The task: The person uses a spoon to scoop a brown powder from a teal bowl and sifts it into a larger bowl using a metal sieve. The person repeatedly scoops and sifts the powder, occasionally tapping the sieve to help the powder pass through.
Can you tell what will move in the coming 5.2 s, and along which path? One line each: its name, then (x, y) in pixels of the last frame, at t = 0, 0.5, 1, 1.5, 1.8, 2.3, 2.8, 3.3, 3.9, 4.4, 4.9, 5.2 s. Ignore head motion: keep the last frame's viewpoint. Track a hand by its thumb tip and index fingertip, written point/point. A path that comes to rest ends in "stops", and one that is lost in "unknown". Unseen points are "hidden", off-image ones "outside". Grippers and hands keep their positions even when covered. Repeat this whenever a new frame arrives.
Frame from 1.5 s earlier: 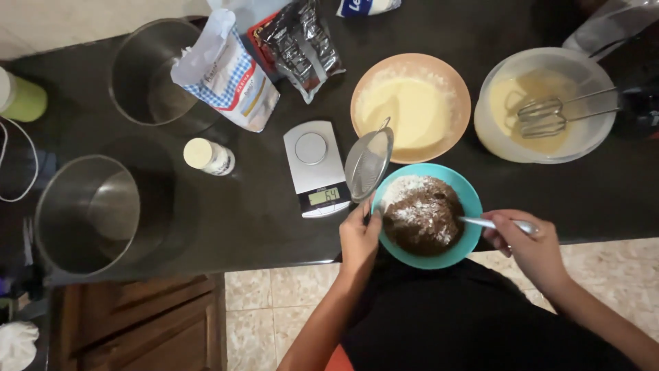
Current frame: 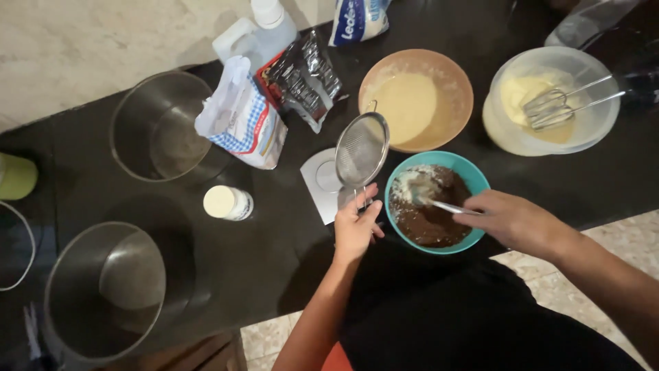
metal sieve: (361, 150) (371, 151) (370, 151) (371, 151) (374, 150) (372, 150) (372, 151) (372, 151) (386, 138) (365, 164) (357, 190) (344, 183)
metal spoon: (449, 207) (487, 196) (461, 205) (462, 215) (466, 231) (475, 200) (459, 230) (462, 188) (422, 172) (485, 202) (480, 199) (463, 218)
left hand: (377, 203)/(373, 186) (387, 200)/(382, 182) (389, 200)/(384, 182) (388, 200)/(383, 183) (388, 201)/(385, 183) (388, 202)/(384, 184) (387, 203)/(384, 184) (388, 201)/(384, 184) (388, 194)/(389, 177) (392, 213)/(383, 196) (403, 230)/(390, 233) (389, 219)/(376, 222)
right hand: (484, 222)/(454, 215) (508, 201)/(500, 192) (488, 219)/(477, 210) (496, 233)/(485, 223) (497, 249)/(483, 234) (501, 213)/(485, 202) (492, 248)/(478, 235) (486, 195)/(472, 189) (450, 167)/(438, 172) (505, 203)/(494, 197) (508, 211)/(495, 201) (490, 230)/(478, 218)

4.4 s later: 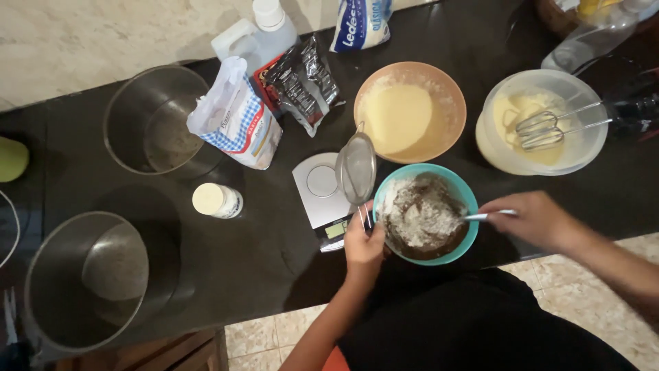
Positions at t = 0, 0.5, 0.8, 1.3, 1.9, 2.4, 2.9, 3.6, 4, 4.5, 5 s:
metal sieve: (356, 170) (347, 195) (334, 187) (370, 157) (355, 171) (362, 166) (368, 159) (339, 184) (353, 158) (351, 166) (348, 169)
metal spoon: (472, 216) (466, 213) (448, 230) (468, 195) (456, 236) (463, 223) (438, 177) (446, 217) (454, 212) (449, 216) (454, 229)
left hand: (379, 221)/(372, 203) (389, 238)/(376, 240) (375, 226)/(363, 229) (380, 217)/(375, 211) (389, 218)/(377, 222) (389, 216)/(378, 217) (380, 218)/(376, 214) (378, 228)/(367, 233) (379, 209)/(370, 210) (379, 216)/(369, 217) (379, 216)/(368, 221)
right hand: (491, 219)/(481, 212) (492, 227)/(480, 216) (474, 244)/(463, 232) (522, 212)/(486, 206) (460, 276)/(464, 239) (496, 237)/(478, 226) (471, 180)/(448, 177) (487, 236)/(466, 223) (482, 223)/(471, 215) (487, 233)/(459, 220) (483, 241)/(473, 229)

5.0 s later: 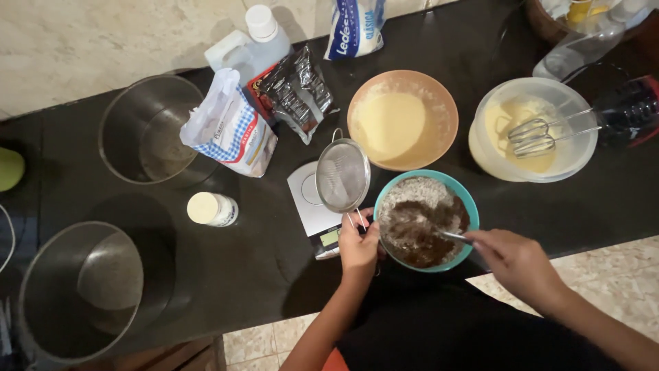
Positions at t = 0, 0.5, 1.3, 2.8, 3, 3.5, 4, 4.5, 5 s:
metal sieve: (343, 176) (342, 177) (344, 178) (357, 152) (370, 156) (358, 191) (354, 191) (356, 189) (343, 149)
metal spoon: (449, 235) (462, 208) (466, 206) (411, 220) (425, 182) (448, 236) (463, 241) (461, 226) (460, 230)
left hand: (374, 223)/(364, 227) (374, 224)/(364, 227) (375, 226)/(365, 228) (379, 202)/(366, 206) (373, 210)/(366, 208) (379, 241)/(375, 242) (380, 239)/(373, 244) (381, 239)/(373, 241) (360, 203)/(351, 208)
right hand: (478, 247)/(467, 235) (522, 232)/(489, 220) (507, 223)/(485, 210) (437, 227)/(430, 220) (450, 170)/(449, 175) (468, 243)/(458, 234) (488, 250)/(478, 242) (486, 235)/(470, 226) (482, 227)/(473, 223)

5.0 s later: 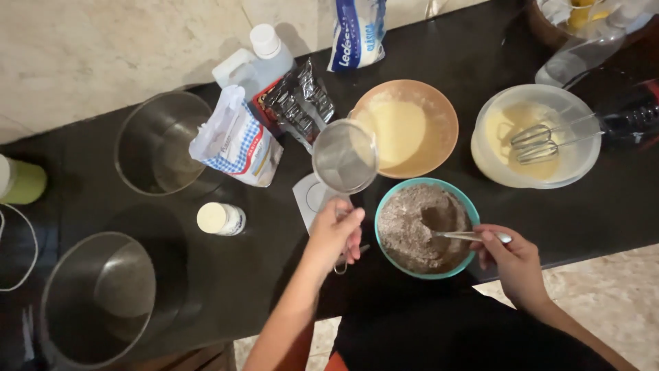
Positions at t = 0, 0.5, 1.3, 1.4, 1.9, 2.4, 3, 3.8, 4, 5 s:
metal sieve: (345, 158) (396, 128) (397, 125) (399, 124) (398, 132) (398, 129) (393, 127) stops
metal spoon: (463, 236) (474, 205) (470, 203) (468, 208) (459, 231) (456, 148) (473, 214) (454, 240) (452, 261) (460, 230)
left hand: (362, 211)/(353, 216) (389, 162)/(384, 179) (386, 166)/(385, 167) (383, 166)/(390, 163) (381, 173)/(382, 175) stops
right hand: (485, 233)/(476, 229) (520, 203)/(509, 203) (511, 226)/(503, 220) (497, 224)/(486, 217) (496, 225)/(484, 225) (509, 144)/(498, 146) (505, 239)/(497, 226) (486, 256)/(477, 245) (487, 273)/(474, 266) (502, 225)/(493, 224)

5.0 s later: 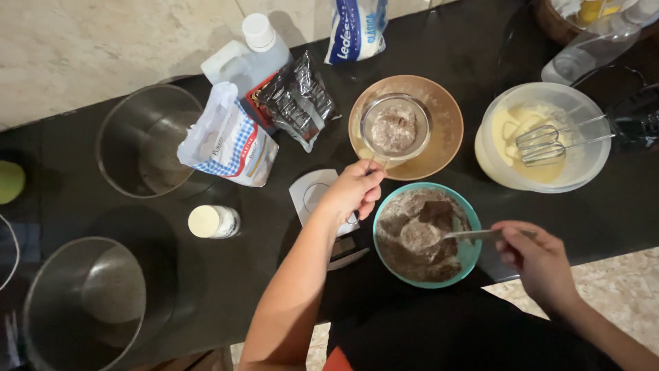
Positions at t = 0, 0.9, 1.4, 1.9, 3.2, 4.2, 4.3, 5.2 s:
metal sieve: (395, 127) (407, 129) (404, 117) (404, 127) (406, 125) (404, 127) (400, 132) (410, 123)
metal spoon: (463, 235) (470, 241) (479, 248) stops
left hand: (381, 174)/(382, 176) (401, 175)/(401, 175) (441, 151)/(432, 151) (347, 107)/(357, 88) (361, 107)/(372, 95) (362, 108)/(373, 97) (361, 109)/(372, 97) (361, 103)/(371, 94)
right hand: (507, 230)/(496, 229) (502, 240)/(494, 234) (439, 172)/(427, 173) (432, 180)/(428, 185) (435, 181)/(430, 186) (434, 187)/(427, 189) (434, 188)/(428, 190) (439, 180)/(433, 185)

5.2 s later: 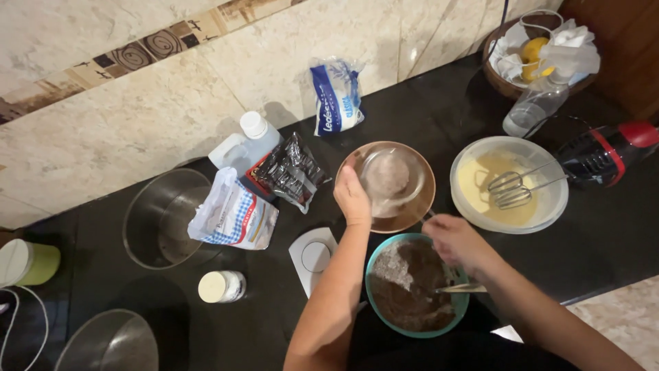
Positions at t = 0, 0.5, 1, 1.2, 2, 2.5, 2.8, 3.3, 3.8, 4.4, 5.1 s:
metal sieve: (391, 178) (384, 184) (391, 179) (391, 180) (391, 180) (396, 171) (375, 177) (371, 185) (375, 182) (381, 182) (381, 186)
metal spoon: (457, 290) (457, 290) (457, 290) (457, 290) (457, 290) (457, 290) (457, 290) (455, 275) (454, 263) (454, 279) (416, 210)
left hand: (345, 167)/(354, 158) (345, 167)/(354, 156) (341, 168)/(353, 156) (341, 168)/(354, 157) (343, 167)/(354, 155) (419, 216)/(425, 220) (383, 230)/(389, 234) (365, 233)/(371, 232) (368, 228)/(374, 229) (372, 229)/(379, 228) (372, 234)/(378, 233)
right hand: (425, 227)/(421, 231) (422, 231)/(419, 236) (423, 228)/(420, 232) (424, 229)/(421, 233) (424, 232)/(419, 235) (408, 242)/(400, 230) (498, 269)/(507, 246) (491, 283)/(480, 275) (486, 259)/(474, 255) (487, 268)/(478, 270) (470, 232)/(463, 226)

